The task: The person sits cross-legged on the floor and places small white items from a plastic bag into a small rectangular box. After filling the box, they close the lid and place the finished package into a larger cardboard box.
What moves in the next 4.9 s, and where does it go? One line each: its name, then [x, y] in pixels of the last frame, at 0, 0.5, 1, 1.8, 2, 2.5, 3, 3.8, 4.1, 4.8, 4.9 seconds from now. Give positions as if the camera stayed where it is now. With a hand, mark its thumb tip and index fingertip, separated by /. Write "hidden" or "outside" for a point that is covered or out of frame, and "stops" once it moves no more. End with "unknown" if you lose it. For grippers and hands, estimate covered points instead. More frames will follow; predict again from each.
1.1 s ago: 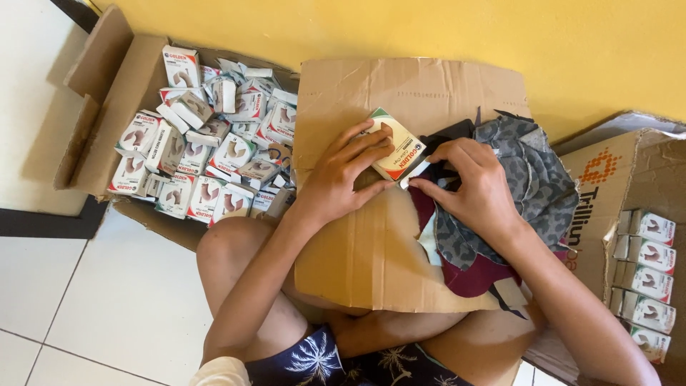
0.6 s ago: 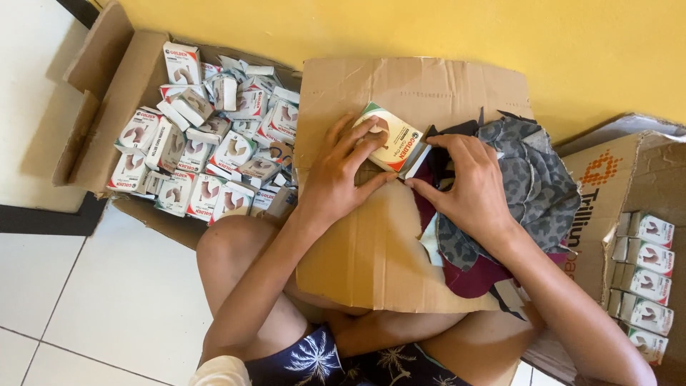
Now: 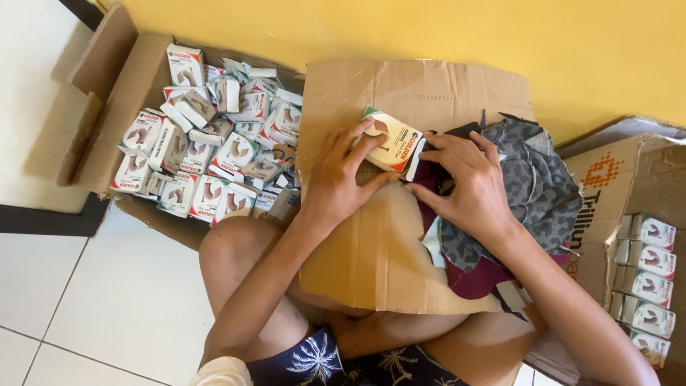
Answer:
small white Golden cable clip box: [389, 140] [389, 140] [390, 141] [393, 141] [392, 140] [389, 140] [385, 141] [395, 171] [399, 178] stops
left hand: [397, 175]/[383, 140] [396, 176]/[383, 140] [395, 176]/[385, 139] [394, 179]/[390, 139] [394, 175]/[386, 138] [394, 175]/[381, 139] [403, 181]/[380, 135] [389, 212]/[389, 142] [390, 223]/[395, 145] stops
right hand: [408, 183]/[423, 159] [412, 178]/[421, 151] [414, 176]/[420, 152] [411, 172]/[420, 157] [413, 176]/[416, 169] [412, 181]/[410, 176] [412, 182]/[404, 179] [402, 205]/[406, 134] [405, 213]/[410, 137] [402, 221]/[407, 142] [403, 223]/[406, 142]

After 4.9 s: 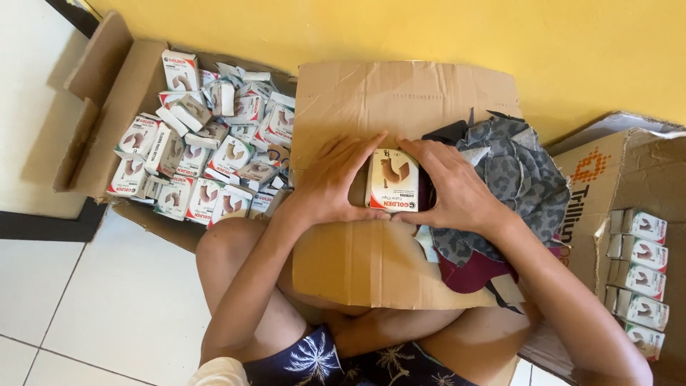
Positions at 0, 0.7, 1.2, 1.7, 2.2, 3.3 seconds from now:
small white Golden cable clip box: [393, 180] [392, 168] [420, 135] outside [672, 261] [628, 324]
left hand: [386, 222]/[384, 136] [395, 212]/[374, 130] [426, 170]/[391, 87] outside [656, 260]/[654, 250] [635, 319]/[599, 306]
right hand: [396, 220]/[397, 140] [396, 215]/[416, 138] [437, 148]/[453, 114] outside [676, 273]/[681, 270] [651, 380]/outside

